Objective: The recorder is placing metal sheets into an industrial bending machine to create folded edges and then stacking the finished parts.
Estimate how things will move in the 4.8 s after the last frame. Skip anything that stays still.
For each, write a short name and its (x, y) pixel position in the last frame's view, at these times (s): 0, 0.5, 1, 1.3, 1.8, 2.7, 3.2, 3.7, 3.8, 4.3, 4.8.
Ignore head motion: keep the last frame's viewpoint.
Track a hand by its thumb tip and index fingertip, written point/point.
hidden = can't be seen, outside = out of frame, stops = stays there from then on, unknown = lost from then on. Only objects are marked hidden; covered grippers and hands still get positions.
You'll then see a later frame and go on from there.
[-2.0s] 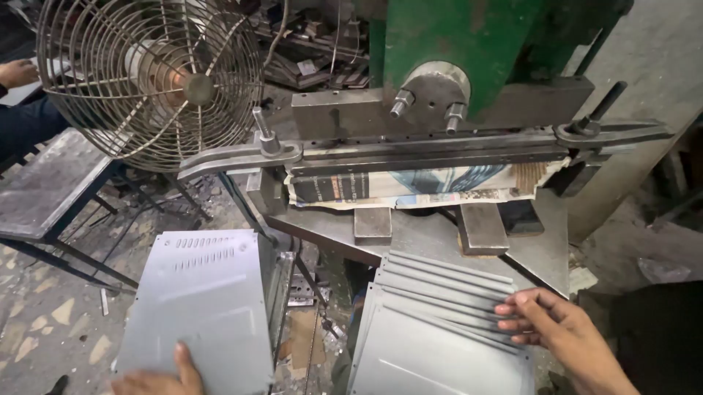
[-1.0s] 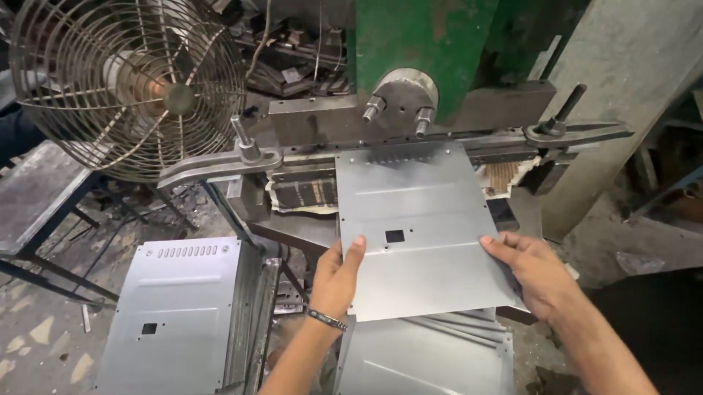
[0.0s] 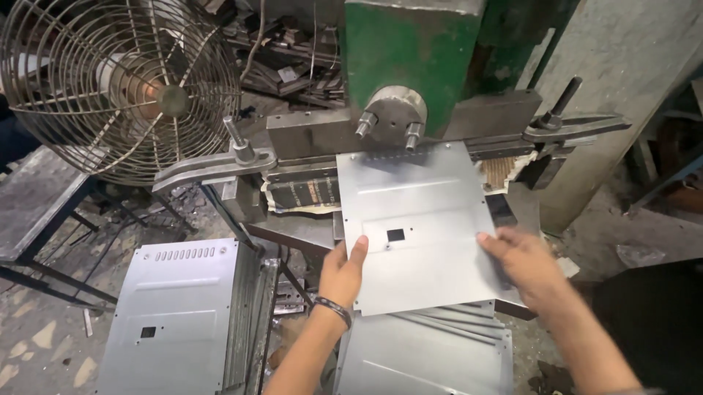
vented grey metal sheet: (417, 226) (423, 337) (399, 289) (412, 221) (418, 221) (422, 356) stops
vented grey metal sheet: (170, 318) (170, 318) (170, 318) (170, 318) (170, 318) (170, 318) (184, 321) (192, 323) (273, 297) (420, 220) (417, 226)
left hand: (364, 235)/(369, 233) (348, 341)/(353, 316) (327, 253)/(300, 233) (361, 221)/(369, 221) (360, 223)/(370, 222) (224, 268)/(235, 267) unknown
right hand: (488, 231)/(483, 238) (408, 302)/(402, 224) (457, 256)/(444, 262) (472, 193)/(461, 200) (471, 194)/(461, 201) (557, 285)/(543, 297) (527, 301)/(519, 312) (441, 317)/(427, 321) (428, 303)/(407, 311) (478, 225)/(468, 238) (479, 235)/(468, 245)

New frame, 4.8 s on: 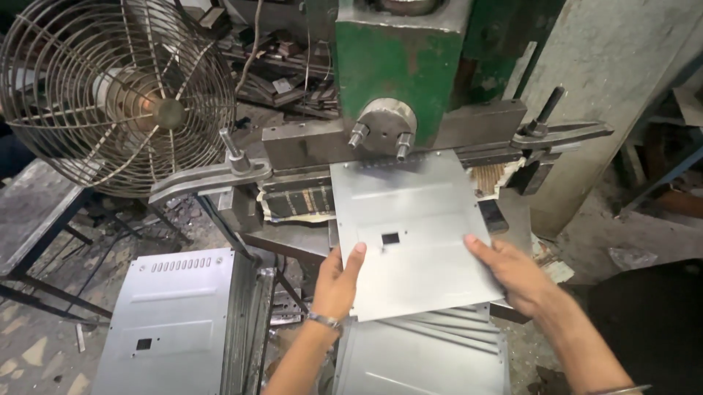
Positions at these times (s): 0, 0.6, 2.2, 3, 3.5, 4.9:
vented grey metal sheet: (413, 230) (401, 331) (414, 235) (419, 365) stops
vented grey metal sheet: (167, 328) (167, 328) (167, 328) (171, 330) hidden (404, 237)
left hand: (362, 247)/(365, 243) (326, 286)/(337, 263) (349, 231)/(354, 236) (112, 316)/(99, 335) unknown
right hand: (474, 238)/(464, 249) (415, 291)/(420, 250) (478, 218)/(468, 226) (543, 285)/(530, 297) (478, 288)/(469, 299) (456, 236)/(472, 225)

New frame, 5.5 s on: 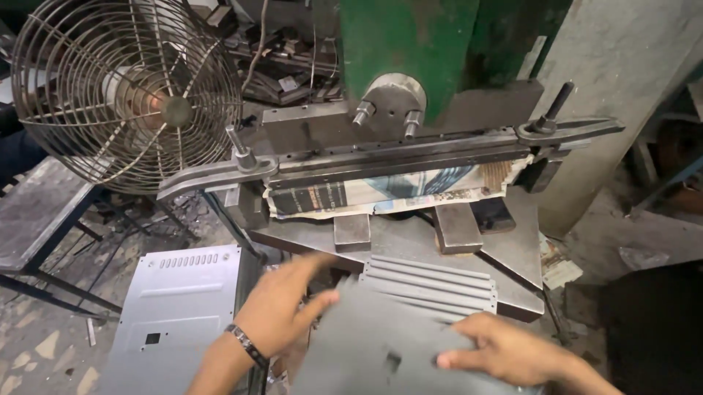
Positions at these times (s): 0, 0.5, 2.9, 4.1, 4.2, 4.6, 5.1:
vented grey metal sheet: (395, 351) (421, 228) (432, 362) stops
vented grey metal sheet: (178, 324) (178, 324) hidden (426, 230) (428, 220) (408, 362) (418, 224)
left hand: (334, 302)/(323, 269) (357, 228)/(367, 233) unknown
right hand: (445, 366)/(450, 352) (465, 213)/(457, 220) (450, 303)/(429, 314) (487, 210)/(486, 216) (481, 208)/(495, 193) (437, 340)/(437, 299) (468, 217)/(458, 224)

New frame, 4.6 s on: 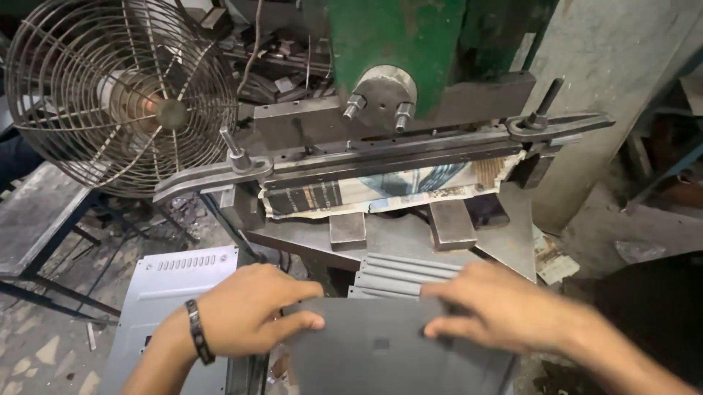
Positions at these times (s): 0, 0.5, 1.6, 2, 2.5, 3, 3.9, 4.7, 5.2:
vented grey metal sheet: (401, 353) (411, 218) (415, 222) (411, 297) (423, 354) stops
vented grey metal sheet: (170, 307) (170, 307) (170, 307) (170, 307) (182, 333) (230, 309) (416, 218) (401, 347) (413, 217)
left hand: (325, 320)/(315, 301) (350, 221)/(347, 223) (352, 217)/(352, 219) (311, 290)/(316, 289) (145, 328)/(142, 337) unknown
right hand: (431, 332)/(432, 292) (461, 210)/(452, 218) (463, 209)/(458, 218) (491, 287)/(490, 287) (537, 299)/(524, 304) (461, 315)/(451, 319) (487, 221)/(481, 228) (429, 330)/(422, 284) (462, 199)/(455, 208)

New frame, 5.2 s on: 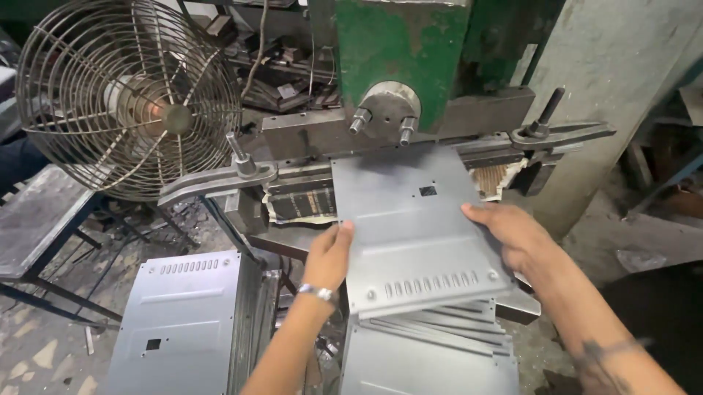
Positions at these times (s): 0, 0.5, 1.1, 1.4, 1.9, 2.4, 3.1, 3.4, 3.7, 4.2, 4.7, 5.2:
vented grey metal sheet: (417, 226) (415, 226) (415, 229) (420, 292) (421, 372) stops
vented grey metal sheet: (176, 328) (176, 328) (176, 328) (176, 328) (176, 332) (197, 373) (417, 235) (418, 233) (417, 231) (401, 361) (415, 231) (415, 226)
left hand: (347, 224)/(354, 239) (348, 221)/(351, 243) (349, 228)/(353, 241) (336, 307)/(342, 306) (156, 344)/(157, 358) (153, 391)/(160, 387) (357, 230)/(365, 226) (358, 229)/(366, 228) (356, 241)/(360, 239) (324, 340)/(312, 341) (348, 227)/(352, 247) (351, 219)/(359, 226)
right hand: (465, 210)/(457, 218) (463, 209)/(457, 218) (464, 212)/(457, 220) (496, 280)/(488, 285) (560, 308)/(544, 314) (503, 313)/(488, 318) (481, 224)/(479, 228) (480, 222)/(480, 226) (478, 225)/(476, 230) (433, 326)/(423, 268) (463, 216)/(455, 221) (460, 209)/(453, 217)

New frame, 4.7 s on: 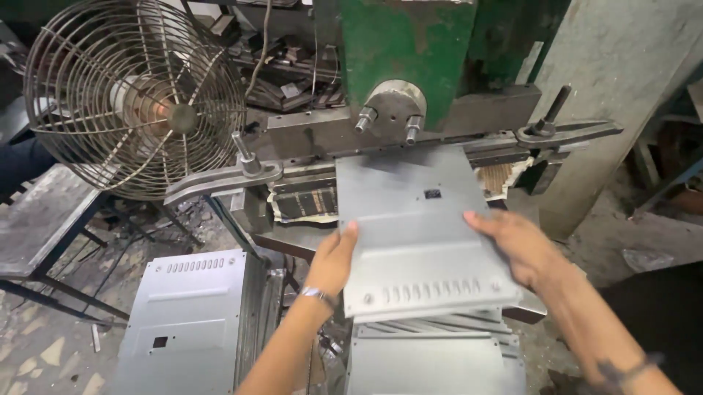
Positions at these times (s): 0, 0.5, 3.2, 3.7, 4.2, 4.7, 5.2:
vented grey metal sheet: (421, 230) (420, 226) (426, 374) hidden hidden hidden hidden
vented grey metal sheet: (182, 327) (182, 327) hidden (381, 255) (417, 231) (414, 238) (419, 346)
left hand: (353, 226)/(357, 247) (355, 219)/(364, 226) unknown
right hand: (468, 215)/(459, 220) (465, 209)/(458, 217) (473, 309)/(467, 314) (443, 256)/(434, 262) (478, 234)/(471, 239) (474, 238)/(468, 243) (452, 307)/(450, 243)

